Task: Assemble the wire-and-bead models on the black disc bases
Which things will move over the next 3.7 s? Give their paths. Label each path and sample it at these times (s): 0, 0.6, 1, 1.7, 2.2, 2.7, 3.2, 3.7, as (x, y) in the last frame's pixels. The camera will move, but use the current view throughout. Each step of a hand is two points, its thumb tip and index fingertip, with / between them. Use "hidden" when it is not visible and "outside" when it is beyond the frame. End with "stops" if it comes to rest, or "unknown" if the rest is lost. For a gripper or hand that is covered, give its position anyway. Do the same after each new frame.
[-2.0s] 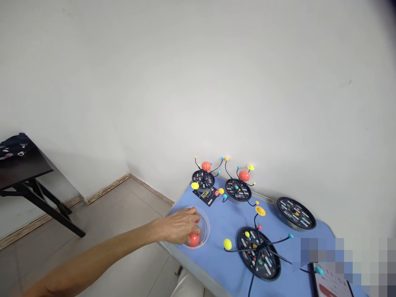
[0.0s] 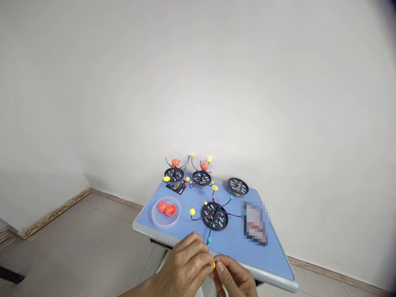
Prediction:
small orange bead: (213, 266) (232, 238) (239, 228) (227, 216) (224, 214) (224, 215) (224, 216) hidden
left hand: (211, 262)/(218, 269) (206, 231)/(213, 229) (236, 269)/(238, 254) (224, 222)/(224, 213) (221, 216)/(228, 216) (223, 217)/(229, 218) stops

